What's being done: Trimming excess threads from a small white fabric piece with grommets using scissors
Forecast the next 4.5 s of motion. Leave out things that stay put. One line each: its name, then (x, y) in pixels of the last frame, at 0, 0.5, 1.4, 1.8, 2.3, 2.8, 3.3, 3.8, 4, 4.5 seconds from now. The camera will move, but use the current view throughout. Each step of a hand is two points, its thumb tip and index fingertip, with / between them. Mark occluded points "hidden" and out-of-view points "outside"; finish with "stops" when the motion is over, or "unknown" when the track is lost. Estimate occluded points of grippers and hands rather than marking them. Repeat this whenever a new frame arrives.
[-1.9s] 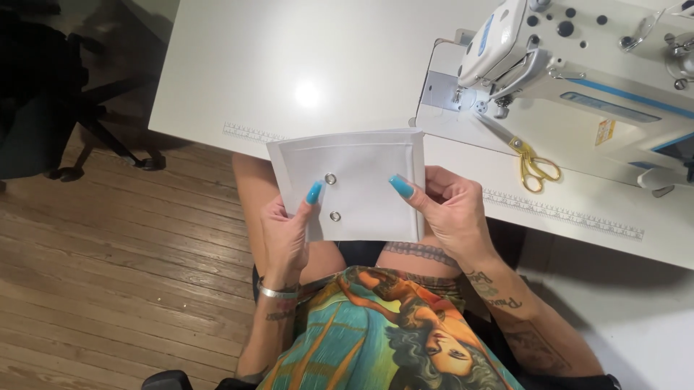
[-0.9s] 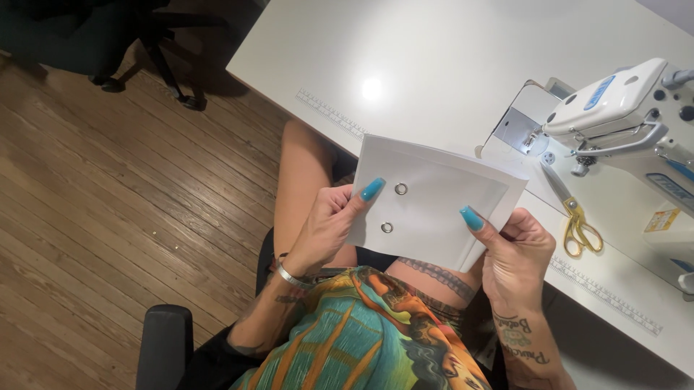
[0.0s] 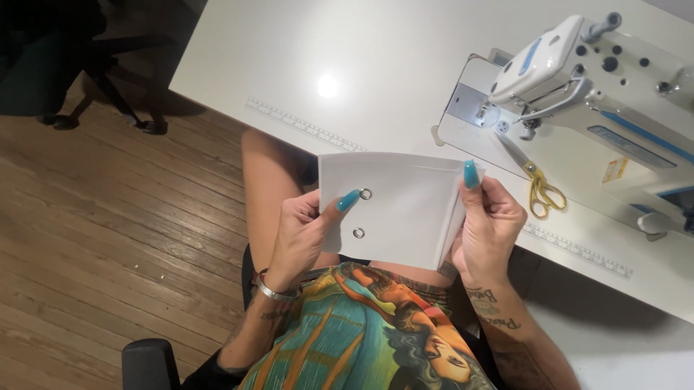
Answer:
white fabric piece with grommets: (390, 210) (390, 212) (385, 229) (370, 151) (360, 167) (353, 169) (346, 161) (335, 133) (332, 131) (330, 126)
gold-handled scissors: (535, 178) (535, 178) (535, 178) (535, 178) (535, 178) (535, 178) (532, 186) (527, 217) (526, 216) (531, 236)
left hand: (349, 196)/(352, 204) (352, 195)/(352, 206) (358, 213)/(351, 223) (351, 109)/(357, 81) (336, 181)/(332, 190) (352, 184)/(345, 180) (340, 187)/(338, 176) (333, 168)/(330, 156) (331, 167)/(329, 166) (337, 161)/(331, 156)
right hand: (465, 178)/(465, 180) (479, 174)/(472, 177) (384, 186)/(379, 187) (395, 114)/(398, 126) (389, 130)/(391, 132) (461, 172)/(467, 163) (535, 230)/(550, 208) (568, 253)/(553, 230) (561, 258)/(559, 232) (560, 271)/(568, 264)

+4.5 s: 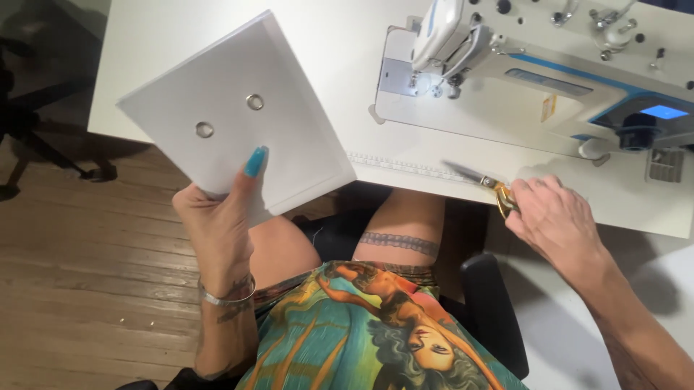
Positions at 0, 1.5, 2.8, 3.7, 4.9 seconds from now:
white fabric piece with grommets: (244, 121) (270, 84) (260, 84) (241, 82) (256, 98)
gold-handled scissors: (490, 184) (353, 186) (357, 190) (362, 185) (365, 185)
left hand: (261, 156)/(256, 152) (259, 118)/(252, 123) (255, 117)/(249, 117) (246, 105)/(245, 111) (259, 119)/(259, 119)
right hand: (522, 210)/(527, 201) (349, 221)/(355, 216) (354, 221)/(364, 224) (354, 219)/(367, 220) (355, 218)/(368, 218)

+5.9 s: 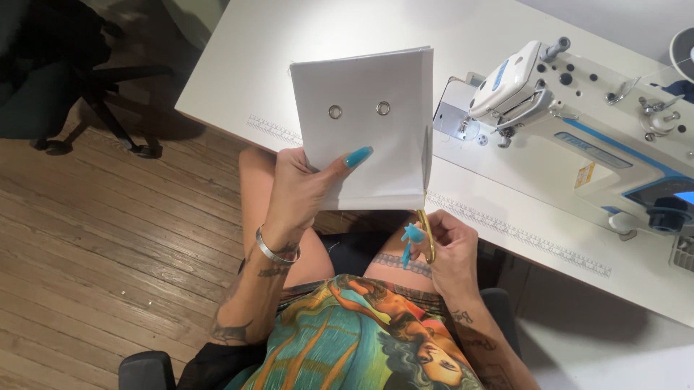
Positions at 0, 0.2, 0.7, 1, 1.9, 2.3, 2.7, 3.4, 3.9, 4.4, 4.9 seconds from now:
white fabric piece with grommets: (364, 129) (365, 128) (374, 148) (376, 155) (385, 179) (389, 186) (388, 183) (392, 197) (393, 197) (399, 205) (369, 129)
gold-handled scissors: (423, 210) (423, 211) (431, 210) (431, 208) (437, 206) (442, 207) (441, 201) (450, 198) (451, 192) (462, 187) (471, 171)
left hand: (367, 153)/(362, 150) (367, 153)/(362, 149) (374, 172)/(369, 169) (378, 180)/(374, 177) (385, 200)/(381, 201) (382, 213)/(379, 213) (390, 206)/(386, 206) (381, 218)/(377, 221) (379, 218)/(377, 220) (381, 227)/(380, 226) (365, 152)/(359, 151)
right hand: (404, 230)/(413, 234) (406, 231)/(414, 234) (410, 230)/(419, 234) (411, 230)/(420, 233) (411, 227)/(424, 232) (415, 229)/(428, 232) (414, 224)/(429, 230) (424, 218)/(435, 224) (427, 215)/(437, 222) (434, 212)/(443, 217) (439, 197)/(450, 204)

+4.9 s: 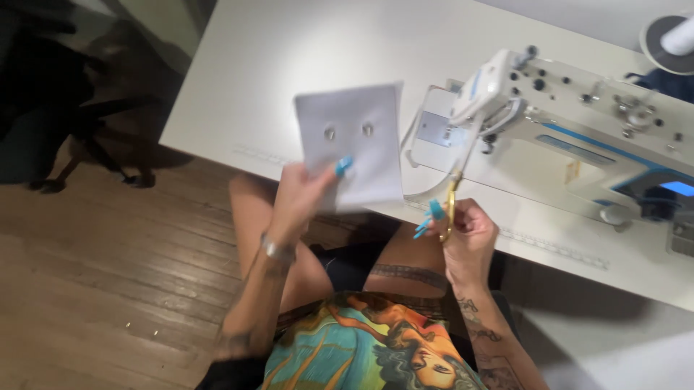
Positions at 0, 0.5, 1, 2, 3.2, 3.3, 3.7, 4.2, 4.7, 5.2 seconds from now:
white fabric piece with grommets: (351, 146) (331, 112) (329, 116) (317, 152) (301, 162) (301, 164) (300, 163) (295, 171) (290, 177) (289, 181)
gold-handled scissors: (457, 179) (417, 184) (429, 222) (477, 227) (314, 242) (313, 243) (313, 242) (313, 241) (311, 243) (310, 245)
thin white fabric strip: (418, 179) (386, 157) (402, 201) (501, 217) (481, 202) stops
left hand: (349, 169)/(344, 167) (309, 126)/(288, 124) (307, 126)/(280, 110) (311, 201)/(336, 171) (303, 199)/(319, 189) (302, 201)/(318, 190) (300, 202)/(317, 192) (295, 206)/(311, 197) (288, 210)/(304, 203) (282, 215)/(300, 207)
right hand: (427, 208)/(440, 213) (400, 210)/(419, 196) (427, 244)/(437, 207) (436, 248)/(465, 244) (300, 255)/(294, 265) (299, 255)/(293, 264) (294, 256)/(292, 268) (295, 253)/(293, 265) (292, 253)/(291, 265) (289, 255)/(288, 266)

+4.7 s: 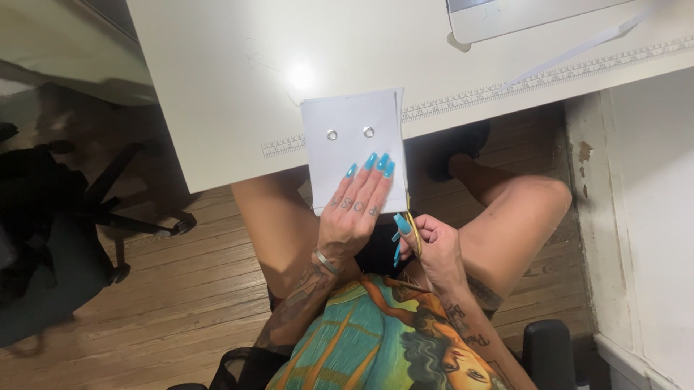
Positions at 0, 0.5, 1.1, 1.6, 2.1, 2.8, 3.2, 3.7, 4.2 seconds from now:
white fabric piece with grommets: (355, 152) (356, 157) (355, 163) (353, 165) (351, 169) (353, 174) (350, 176) (351, 180) (351, 182)
gold-handled scissors: (409, 203) (409, 206) (408, 201) (405, 201) (405, 198) (405, 187) (402, 185) (402, 179) (403, 173)
left hand: (378, 188)/(393, 171) (375, 197)/(391, 178) (373, 203)/(393, 184) (368, 206)/(390, 188) (370, 210)/(388, 191) (372, 215)/(387, 199) (371, 214)/(385, 202) (370, 220)/(386, 203) (371, 225)/(386, 207)
right hand: (398, 224)/(401, 234) (397, 227)/(399, 237) (397, 224)/(401, 233) (394, 224)/(399, 232) (395, 222)/(399, 229) (394, 211)/(399, 219) (390, 207)/(396, 216) (385, 197)/(390, 207) (388, 190)/(394, 204)

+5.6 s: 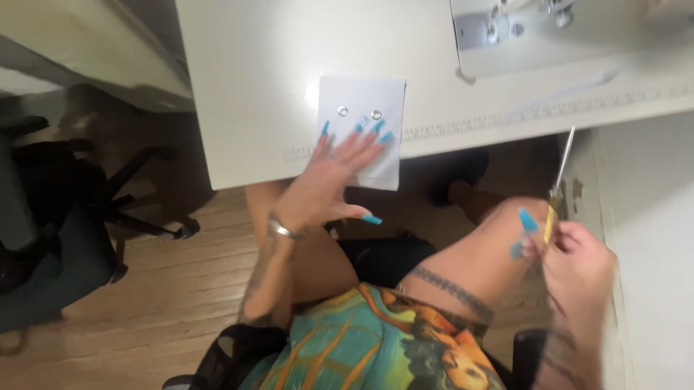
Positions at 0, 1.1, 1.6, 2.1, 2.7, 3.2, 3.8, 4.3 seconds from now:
white fabric piece with grommets: (360, 130) (287, 82) (375, 96) (372, 112) stops
gold-handled scissors: (556, 194) (526, 223) (508, 229) (438, 207) (319, 202) (317, 213) (263, 210) (271, 202)
left hand: (370, 207)/(383, 142) (272, 121)/(277, 103) (311, 132)/(308, 154) (242, 178)/(255, 183) (222, 209)/(235, 215) (244, 201)/(249, 204) (225, 215)/(242, 227) (235, 223)/(249, 237)
right hand: (526, 231)/(530, 232) (507, 257)/(513, 259) (492, 266)/(497, 271) (457, 247)/(465, 244) (327, 204)/(352, 216) (327, 225)/(354, 228) (272, 217)/(300, 228) (285, 204)/(301, 219)

